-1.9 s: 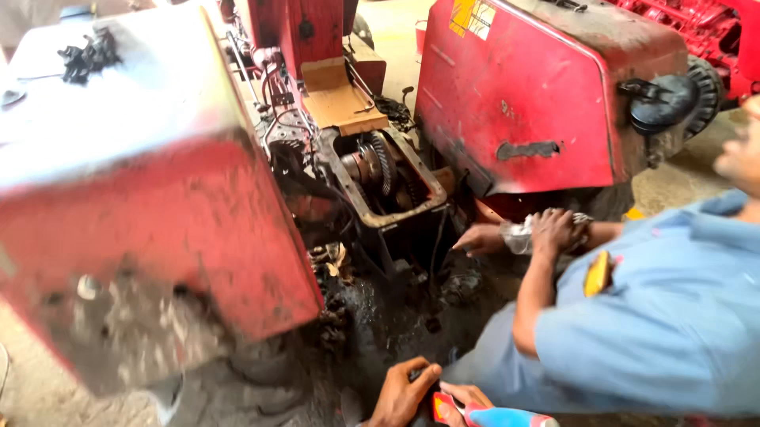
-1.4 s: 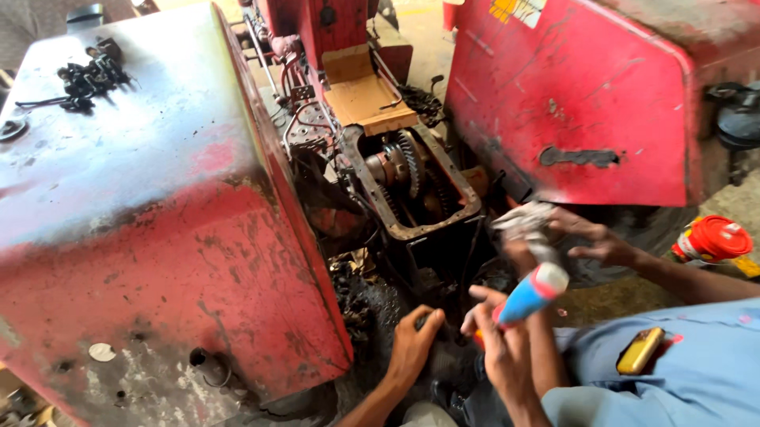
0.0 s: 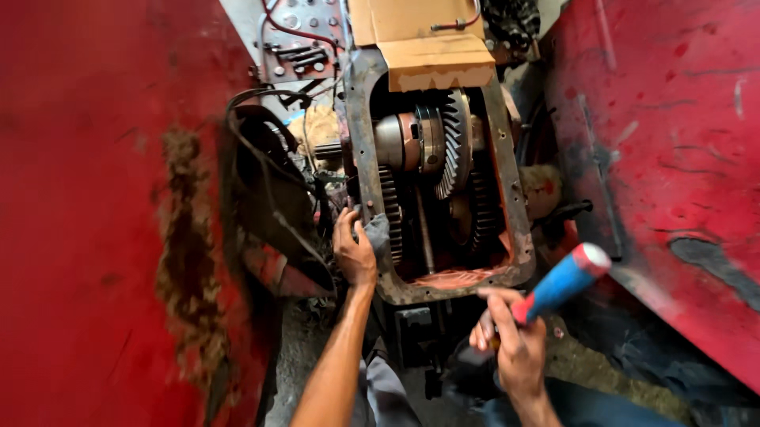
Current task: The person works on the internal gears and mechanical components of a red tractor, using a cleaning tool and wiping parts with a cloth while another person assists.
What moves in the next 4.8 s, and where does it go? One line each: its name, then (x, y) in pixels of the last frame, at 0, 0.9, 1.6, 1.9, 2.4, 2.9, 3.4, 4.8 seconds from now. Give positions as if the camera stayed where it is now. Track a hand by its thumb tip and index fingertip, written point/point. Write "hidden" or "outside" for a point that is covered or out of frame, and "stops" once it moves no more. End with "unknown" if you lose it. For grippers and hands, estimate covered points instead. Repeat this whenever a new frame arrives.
scraper with blue and red handle: (534, 304) (408, 178) (389, 179) (383, 175) (386, 173) (381, 171) (382, 185) (389, 197)
small grey cloth: (376, 235) (358, 227) stops
right hand: (497, 301)/(481, 296) (383, 187)/(377, 189) (364, 187)/(357, 183) (363, 190)/(356, 187) (368, 185)/(361, 183) (363, 185)/(357, 183) (359, 189)/(352, 186) (368, 206)/(362, 205)

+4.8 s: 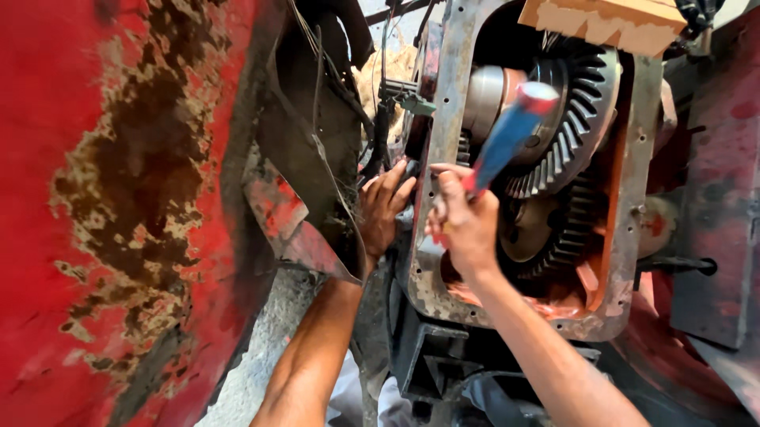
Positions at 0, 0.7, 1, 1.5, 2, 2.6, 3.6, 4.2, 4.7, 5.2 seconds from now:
scraper with blue and red handle: (484, 170) (530, 184) (536, 201) (523, 194) (509, 174) (479, 196) (507, 367) (585, 382) (573, 416) (508, 400)
small grey cloth: (406, 199) (404, 207) (404, 208) (404, 206) (403, 208) (405, 205) (406, 204) (411, 217) (381, 259) (387, 261)
left hand: (403, 200)/(412, 176) (397, 201)/(411, 178) (399, 202)/(411, 179) (395, 202)/(412, 180) (397, 201)/(409, 180) (397, 204)/(409, 182) (400, 201)/(413, 181) (402, 211)/(417, 187) (382, 268)/(381, 269) (404, 257)/(402, 253)
right hand: (449, 174)/(437, 169) (486, 180)/(481, 172) (488, 192)/(481, 183) (483, 186)/(476, 181) (466, 183)/(453, 179) (445, 215)/(432, 210) (458, 321)/(448, 291) (524, 347)/(494, 326) (508, 362)/(497, 336) (465, 354)/(468, 329)

